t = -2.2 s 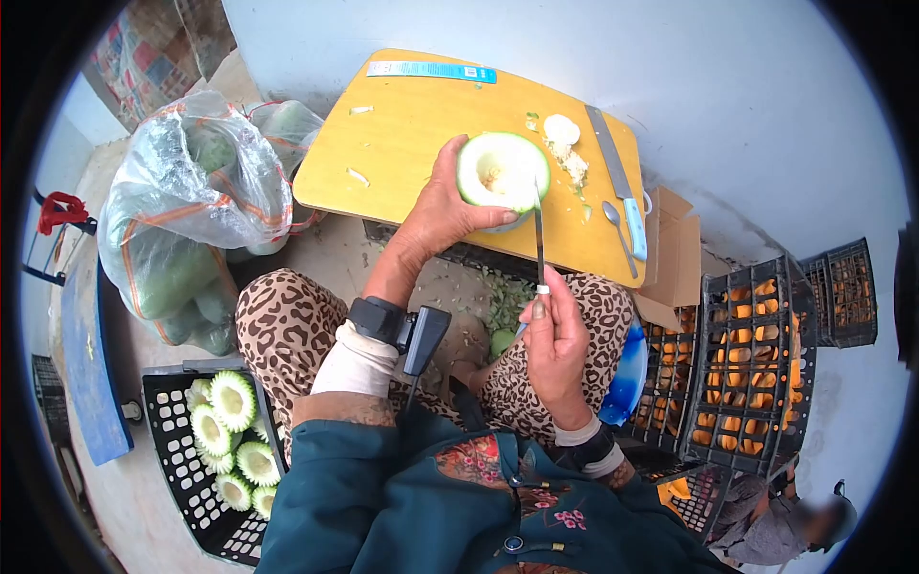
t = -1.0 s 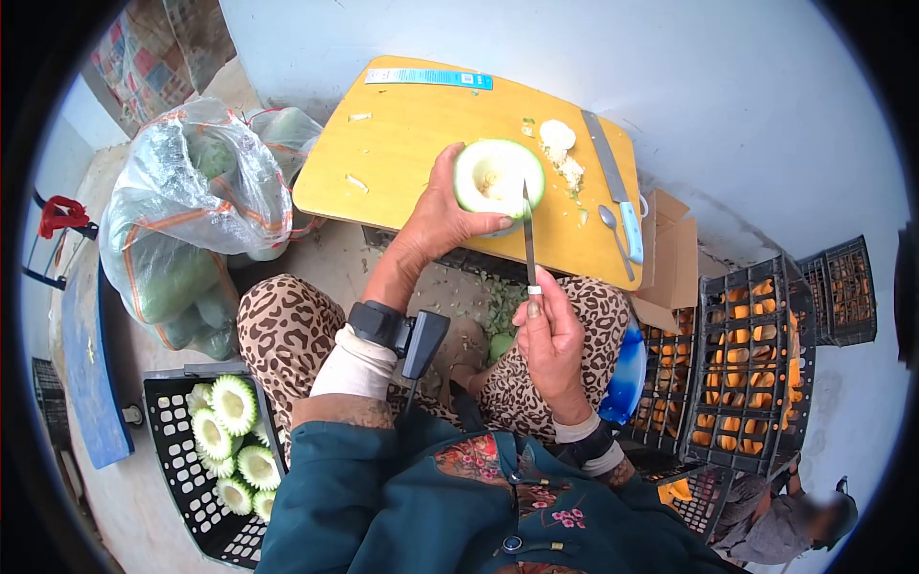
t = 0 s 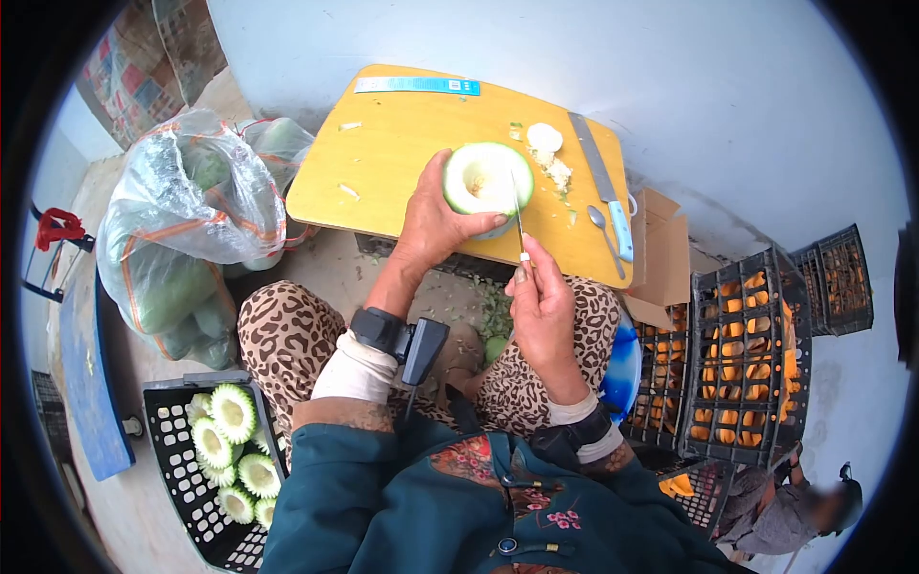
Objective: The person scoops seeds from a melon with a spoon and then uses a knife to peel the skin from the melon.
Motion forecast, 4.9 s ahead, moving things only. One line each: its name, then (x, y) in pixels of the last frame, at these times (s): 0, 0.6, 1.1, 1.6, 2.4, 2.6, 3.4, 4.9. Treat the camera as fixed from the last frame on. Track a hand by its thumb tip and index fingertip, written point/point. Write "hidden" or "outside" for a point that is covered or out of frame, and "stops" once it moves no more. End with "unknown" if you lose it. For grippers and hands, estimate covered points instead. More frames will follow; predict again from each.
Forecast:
small knife with white-banded handle: (521, 241) (526, 282) (536, 270) (525, 251) (520, 242) (519, 232) (519, 239) (514, 240)
right hand: (519, 273)/(521, 242) (534, 320)/(532, 286) (545, 309)/(545, 277) (531, 288)/(531, 259) (526, 280)/(527, 250) (525, 268)/(526, 239) (526, 278)/(528, 246) (520, 272)/(515, 246)

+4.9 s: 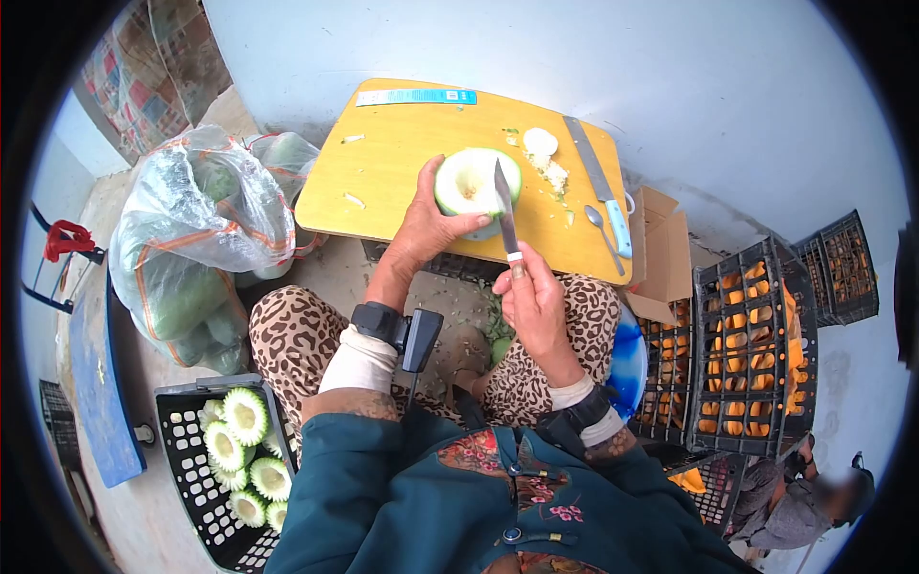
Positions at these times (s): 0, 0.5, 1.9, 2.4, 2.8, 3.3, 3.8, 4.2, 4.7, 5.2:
small knife with white-banded handle: (510, 238) (516, 247) (523, 269) (520, 270) (521, 271) (519, 265) (518, 267) (514, 244) (515, 250) (532, 305)
left hand: (491, 221)/(443, 159) (489, 223)/(444, 160) (500, 239)/(434, 159) (504, 237)/(439, 160) (499, 231)/(443, 159) (497, 231)/(443, 158) (467, 172)/(450, 157) (465, 184)/(457, 158) (463, 180)/(457, 156) (457, 177)/(452, 155)
right hand: (516, 268)/(511, 245) (534, 275)/(519, 255) (528, 306)/(527, 280) (525, 309)/(523, 285) (525, 310)/(525, 285) (520, 303)/(522, 280) (520, 303)/(522, 281) (515, 276)/(515, 257) (518, 286)/(517, 266) (541, 335)/(536, 312)

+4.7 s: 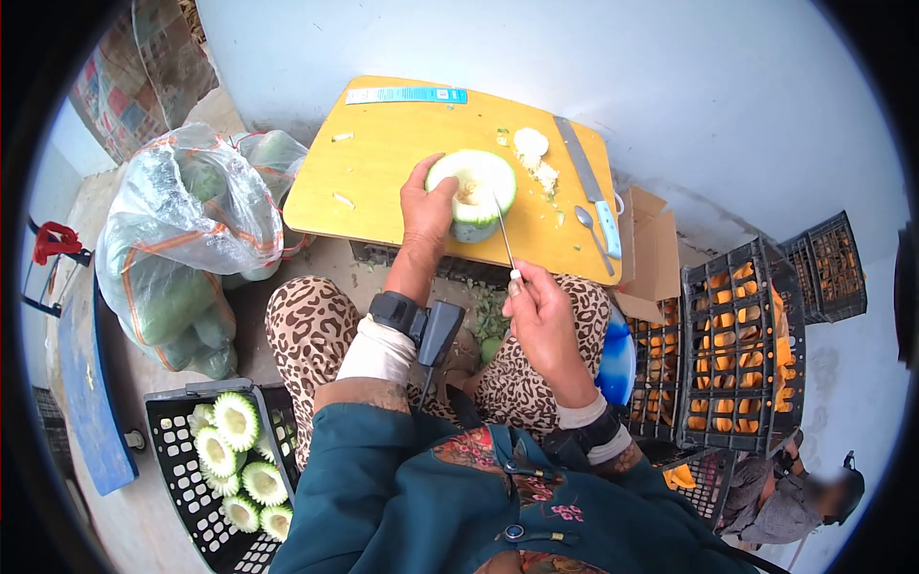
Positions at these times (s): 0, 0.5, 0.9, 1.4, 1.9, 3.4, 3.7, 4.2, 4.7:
small knife with white-banded handle: (508, 253) (525, 308) (516, 246) (510, 246) (511, 245) (510, 252) (515, 260) (518, 262) (511, 256)
right hand: (512, 289)/(511, 268) (535, 337)/(529, 315) (526, 282)/(518, 258) (519, 279)/(512, 257) (519, 277)/(513, 257) (519, 287)/(511, 268) (531, 289)/(512, 274) (532, 291)/(519, 273) (524, 284)/(512, 265)

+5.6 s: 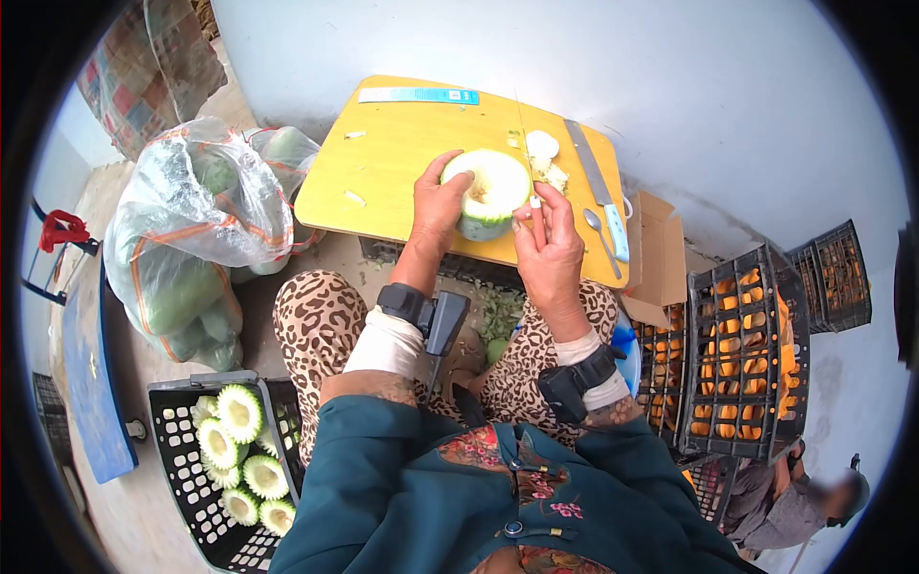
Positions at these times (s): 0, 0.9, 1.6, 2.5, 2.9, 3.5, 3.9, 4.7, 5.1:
small knife with white-banded handle: (531, 184) (494, 211) (529, 194) (524, 264) (523, 267) (521, 268) (522, 269) (514, 230) (520, 262)
right hand: (521, 220)/(540, 190) (505, 243)/(509, 212) (506, 229)/(529, 207) (528, 305)/(530, 275) (525, 304)/(529, 275) (526, 306)/(527, 277) (524, 304)/(528, 276) (517, 255)/(520, 233) (522, 293)/(524, 270)

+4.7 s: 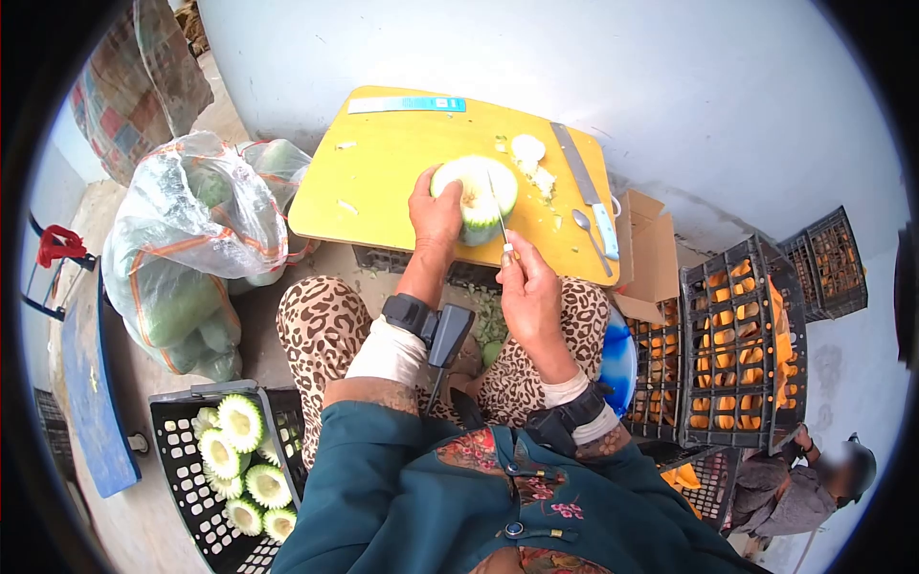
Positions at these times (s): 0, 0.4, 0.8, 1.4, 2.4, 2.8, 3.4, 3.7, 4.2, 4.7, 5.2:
small knife with white-banded handle: (503, 232) (510, 263) (519, 305) (508, 237) (502, 231) (498, 212) (500, 246) (505, 248) (520, 275) stops
right hand: (507, 257)/(509, 234) (513, 293)/(514, 271) (531, 331)/(527, 306) (516, 264)/(510, 244) (506, 259)/(508, 241) (502, 236)/(508, 235) (504, 270)/(504, 270) (515, 275)/(507, 275) (530, 310)/(529, 285) (523, 305)/(523, 280) (520, 309)/(520, 282)

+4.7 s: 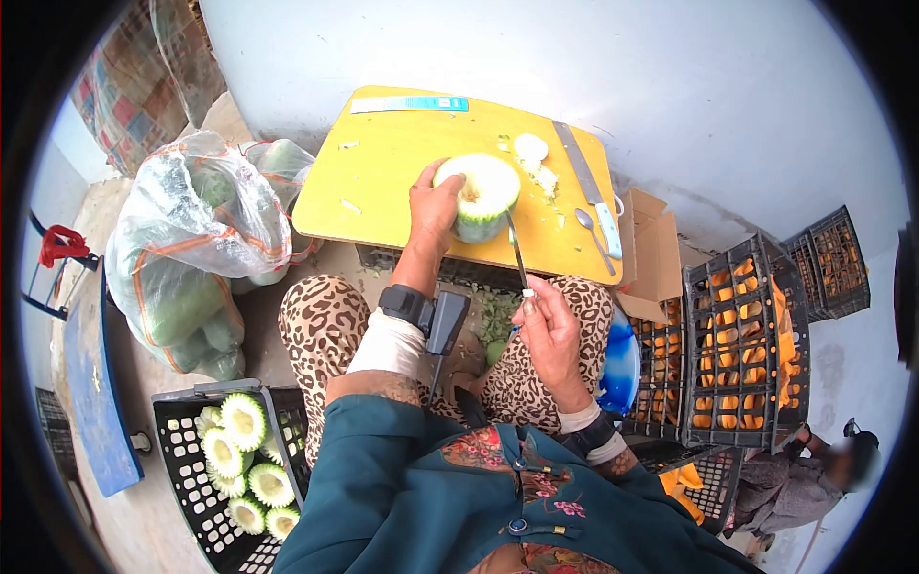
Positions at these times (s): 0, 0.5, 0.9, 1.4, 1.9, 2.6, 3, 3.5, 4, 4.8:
small knife with white-banded handle: (521, 270) (519, 274) (519, 274) (520, 275) (519, 272) (517, 259) (511, 238) (521, 255) (520, 261) (517, 262)
right hand: (526, 304)/(526, 278) (523, 308)/(524, 281) (523, 307)/(522, 282) (526, 309)/(523, 283) (521, 309)/(523, 283) (519, 292)/(520, 269) (513, 268)/(514, 245) (524, 286)/(524, 263) (523, 291)/(524, 267) (517, 293)/(522, 263)

